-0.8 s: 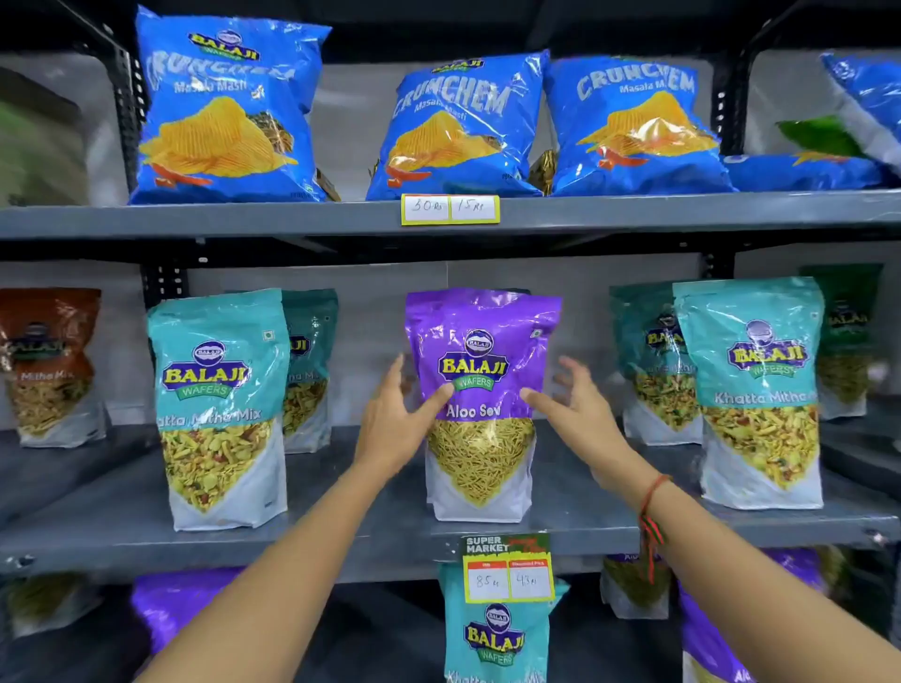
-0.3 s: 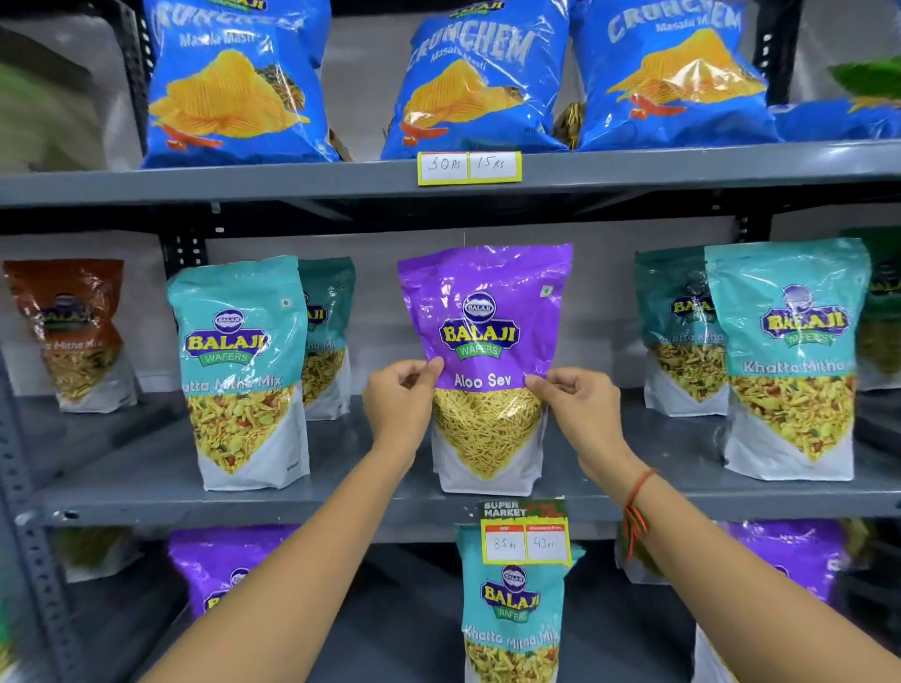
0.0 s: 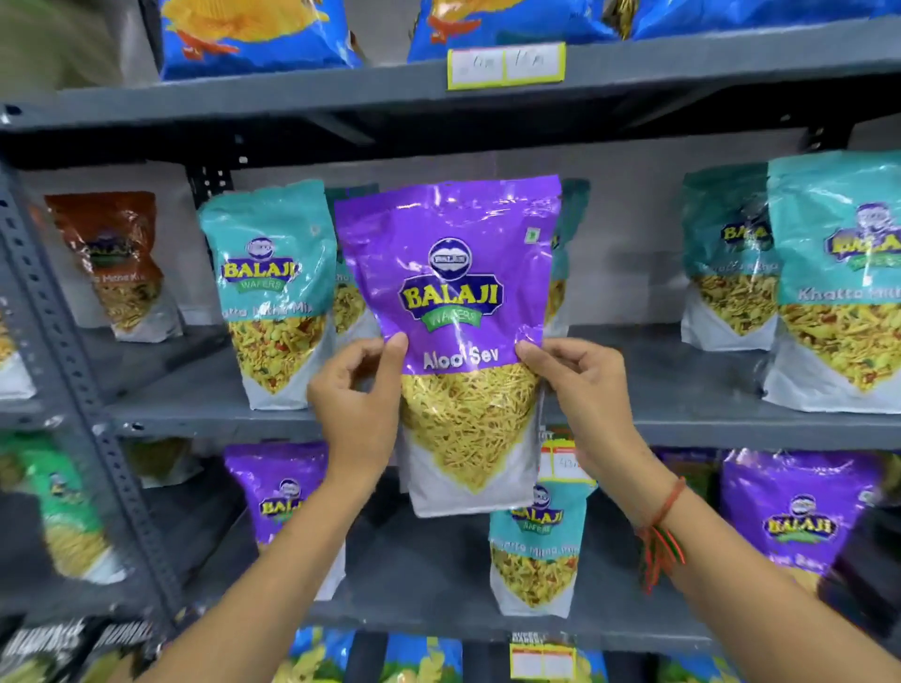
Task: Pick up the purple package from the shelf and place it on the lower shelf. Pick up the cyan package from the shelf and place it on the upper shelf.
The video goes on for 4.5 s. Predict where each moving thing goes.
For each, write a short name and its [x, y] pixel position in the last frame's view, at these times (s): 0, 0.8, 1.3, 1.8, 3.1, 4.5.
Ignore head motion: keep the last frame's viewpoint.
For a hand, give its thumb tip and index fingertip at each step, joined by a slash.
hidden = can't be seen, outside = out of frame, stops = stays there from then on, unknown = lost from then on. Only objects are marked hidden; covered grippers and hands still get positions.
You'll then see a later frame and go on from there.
purple Balaji Aloo Sev package: [459, 345] [406, 516] [423, 508] stops
cyan Balaji Khatta Mitha Mix package: [538, 542] [538, 542] [538, 542] [539, 528] [521, 297] [545, 290]
left hand: [398, 339]/[401, 359] [372, 527]/[374, 544] [423, 517]/[405, 507] [500, 522]/[496, 538] [472, 266]/[470, 272] [544, 393]/[499, 355]
right hand: [517, 346]/[516, 365] [440, 528]/[439, 536] [464, 530]/[470, 519] [571, 536]/[574, 557] [570, 281]/[577, 312] [563, 394]/[585, 347]

